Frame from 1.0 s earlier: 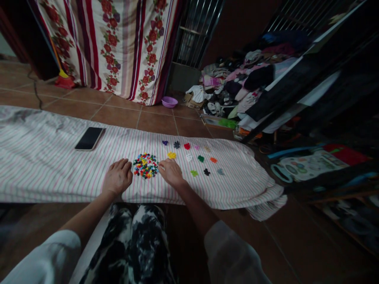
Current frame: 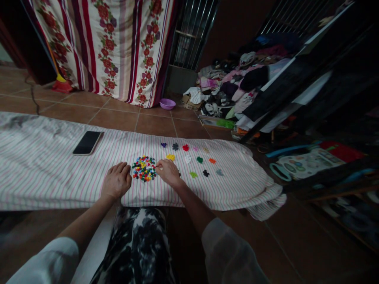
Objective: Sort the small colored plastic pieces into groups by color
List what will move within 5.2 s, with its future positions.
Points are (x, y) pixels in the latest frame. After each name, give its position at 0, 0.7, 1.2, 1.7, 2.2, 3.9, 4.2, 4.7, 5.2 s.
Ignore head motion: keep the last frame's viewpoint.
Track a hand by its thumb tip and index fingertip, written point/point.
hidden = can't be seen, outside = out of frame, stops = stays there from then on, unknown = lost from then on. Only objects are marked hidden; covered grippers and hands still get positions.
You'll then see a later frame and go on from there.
small black plastic piece: (155, 166) (205, 167) (209, 172) (209, 170) hidden hidden hidden hidden hidden
right hand: (158, 168)/(157, 168) (207, 169)/(206, 168) (211, 173)/(208, 173) (210, 173)/(209, 169) (212, 172)/(208, 171) (212, 169)/(210, 165) (169, 172)/(166, 172) (153, 172)/(151, 174) (153, 173)/(151, 176)

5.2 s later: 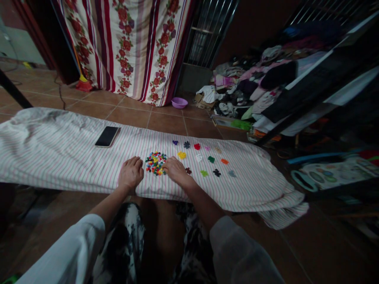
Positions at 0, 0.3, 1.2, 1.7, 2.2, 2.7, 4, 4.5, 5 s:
small black plastic piece: (162, 166) (163, 163) (221, 174) (217, 169) (215, 170) hidden hidden hidden hidden
right hand: (164, 168)/(162, 171) (166, 167)/(163, 167) (224, 175)/(222, 174) (219, 170)/(216, 170) (220, 171)/(214, 170) (216, 171)/(210, 169) (165, 170)/(160, 169) (160, 169)/(159, 167) (160, 167)/(159, 166)

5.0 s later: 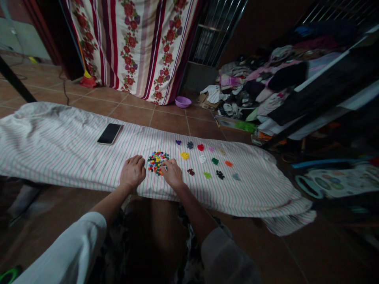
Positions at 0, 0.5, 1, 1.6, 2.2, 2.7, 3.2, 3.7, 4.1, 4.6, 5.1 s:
small red plastic piece: hidden (161, 163) (170, 160) (198, 145) (195, 145) (196, 145) hidden hidden hidden hidden hidden
right hand: (163, 167)/(162, 166) (163, 166)/(161, 164) (173, 161)/(171, 159) (199, 148)/(196, 146) (196, 147)/(192, 145) (197, 147)/(193, 144) (186, 152)/(180, 150) (163, 163)/(159, 162) (161, 163)/(159, 162) (161, 162)/(160, 161) (167, 158)/(164, 157)

